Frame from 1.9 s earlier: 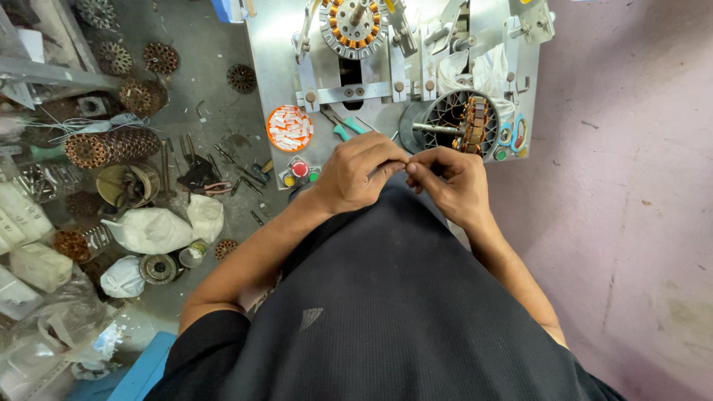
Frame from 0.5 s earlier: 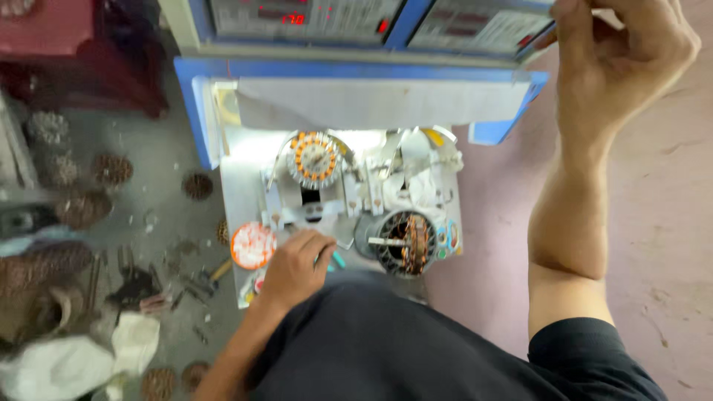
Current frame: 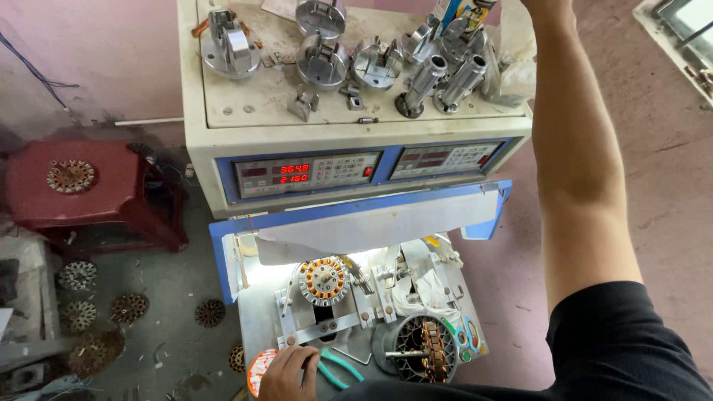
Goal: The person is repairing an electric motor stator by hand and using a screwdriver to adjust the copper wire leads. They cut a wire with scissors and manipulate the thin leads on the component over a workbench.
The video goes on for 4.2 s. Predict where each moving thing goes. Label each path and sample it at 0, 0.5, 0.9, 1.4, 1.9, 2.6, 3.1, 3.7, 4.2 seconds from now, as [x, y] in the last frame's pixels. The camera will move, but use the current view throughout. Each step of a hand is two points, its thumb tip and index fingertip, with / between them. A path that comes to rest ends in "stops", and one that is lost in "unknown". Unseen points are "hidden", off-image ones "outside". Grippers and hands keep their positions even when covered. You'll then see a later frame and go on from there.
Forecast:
copper-wound stator with steel shaft: [433, 350] [433, 350] [446, 336] [460, 367] [472, 379] [446, 370] [449, 368] [449, 370] [459, 375]
green-handled screwdriver: [449, 325] [449, 325] [449, 325] [449, 325] [449, 325] [449, 325] [463, 346] [505, 351] [512, 395]
left hand: [316, 354]/[313, 350] [394, 308]/[397, 272] [429, 344]/[429, 333] [446, 376]/[446, 369] [447, 392]/[449, 384] [425, 379]/[429, 367] [427, 374]/[426, 365] [437, 377]/[450, 348] [453, 377]/[460, 358]

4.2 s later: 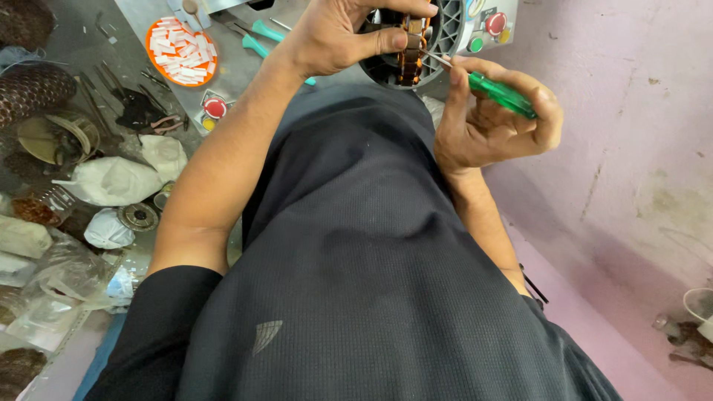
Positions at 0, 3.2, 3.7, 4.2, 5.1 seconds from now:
copper-wound stator with steel shaft: [413, 45] [403, 33] [403, 33] [403, 33] [406, 48]
green-handled screwdriver: [483, 86] [493, 68] [504, 80] [486, 82] [500, 48]
left hand: [409, 47]/[430, 12] outside unknown
right hand: [460, 69]/[541, 88] [471, 59]/[581, 45] [481, 64]/[589, 60] [459, 68]/[566, 75] [465, 36]/[551, 37]

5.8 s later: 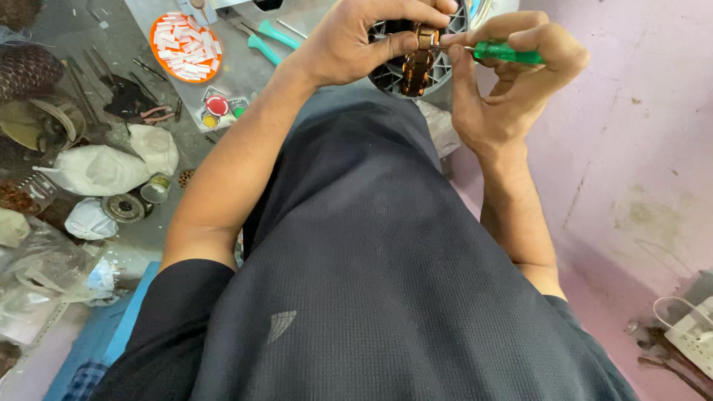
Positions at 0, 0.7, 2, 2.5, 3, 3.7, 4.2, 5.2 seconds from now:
copper-wound stator with steel shaft: [421, 51] [471, 11] [436, 16] [436, 16] [447, 41] [445, 50] [446, 46] [440, 21]
green-handled screwdriver: [490, 51] hidden [368, 108] [443, 87] [495, 80] [487, 64] [509, 40] [531, 31]
small white insulation paper piece: hidden hidden [317, 87] [408, 76] [470, 45] [461, 43] [459, 50] hidden
left hand: [424, 42]/[439, 14] [230, 42]/[219, 33] [310, 100]/[308, 90] [400, 74]/[405, 60] [439, 45]/outside [449, 48]/[470, 21] [437, 62]/[466, 16] [435, 77]/outside
right hand: [461, 42]/[531, 28] [487, 23]/[487, 29] [329, 95]/[330, 86] [420, 69]/[429, 63] [470, 54]/[484, 43] [465, 51]/[471, 46] [463, 47]/[474, 37] [553, 16]/outside

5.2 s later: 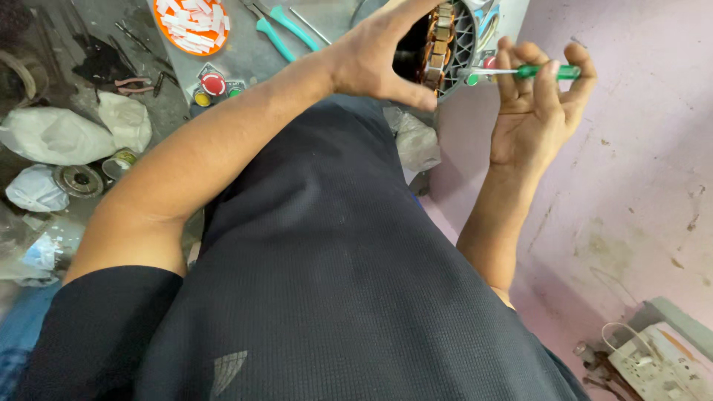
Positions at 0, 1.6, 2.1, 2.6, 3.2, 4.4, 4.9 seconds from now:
copper-wound stator with steel shaft: [438, 47] hidden [444, 66] [435, 33] stops
green-handled screwdriver: [524, 71] [541, 79] [528, 64] [542, 64] [554, 68] [411, 127] [441, 122]
small white insulation paper piece: hidden hidden hidden hidden hidden [367, 113] [404, 98]
right hand: [546, 61]/[565, 43] [505, 60]/[599, 63] [491, 62]/[565, 42] [514, 56]/[604, 53] [528, 49]/[639, 60] [368, 103]/[376, 104] [409, 92]/[426, 94]

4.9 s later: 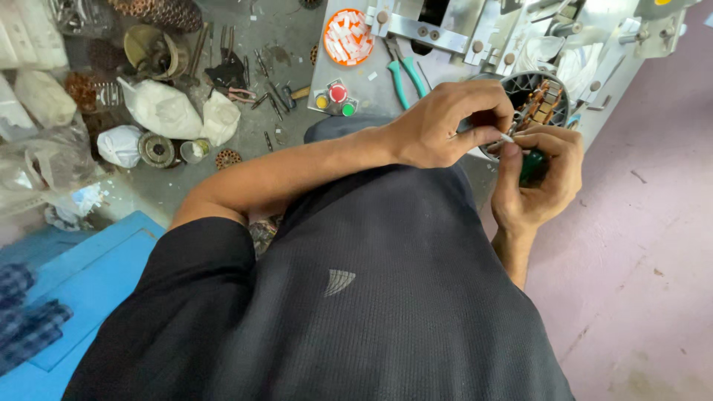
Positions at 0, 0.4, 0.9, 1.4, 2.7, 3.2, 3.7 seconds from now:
copper-wound stator with steel shaft: [539, 107] [539, 107] [539, 107] [532, 131] [531, 130] [528, 130] [531, 118]
green-handled screwdriver: [531, 166] [537, 161] [564, 171] [561, 169] [584, 151] [579, 145] [583, 182]
small white insulation paper piece: [507, 138] [514, 138] [543, 142] [549, 136] [538, 141] hidden hidden
left hand: [499, 138]/[498, 124] [507, 133]/[513, 125] [530, 136]/[542, 119] [529, 132]/[556, 116] [517, 147]/[561, 117] [512, 148]/[565, 110] [449, 50]/[438, 5]
right hand: [510, 136]/[525, 141] [513, 141]/[526, 140] [548, 145]/[557, 145] [549, 144]/[562, 139] [540, 144]/[554, 136] [533, 138]/[552, 130] [586, 171]/[631, 151]

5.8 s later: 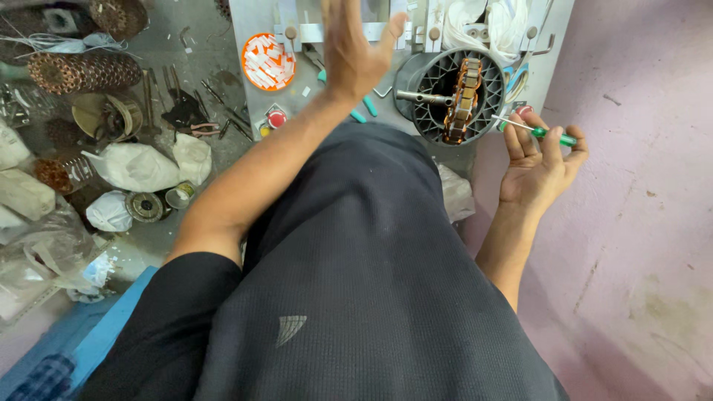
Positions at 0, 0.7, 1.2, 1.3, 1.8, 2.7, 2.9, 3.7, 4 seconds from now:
copper-wound stator with steel shaft: [462, 100] [472, 104] [479, 104] [479, 104] [480, 103] [473, 92] stops
green-handled screwdriver: [537, 131] [535, 145] [504, 160] [498, 161] [560, 129] [596, 128] [570, 143] [480, 145] [474, 147]
left hand: [421, 45]/outside [460, 148]/[500, 62] [468, 113]/[491, 93] [469, 113]/[491, 93] [471, 102]/[490, 87] [446, 93]/[456, 64] [321, 65]/[317, 50] [316, 89]/[318, 83] [334, 90]/[329, 84]
right hand: [555, 126]/[573, 125] [508, 129]/[591, 145] [491, 140]/[521, 177] [490, 139]/[515, 177] [528, 112]/[589, 124] [561, 113]/[629, 123] [558, 123]/[584, 112] [460, 137]/[453, 115] [453, 133]/[443, 122]

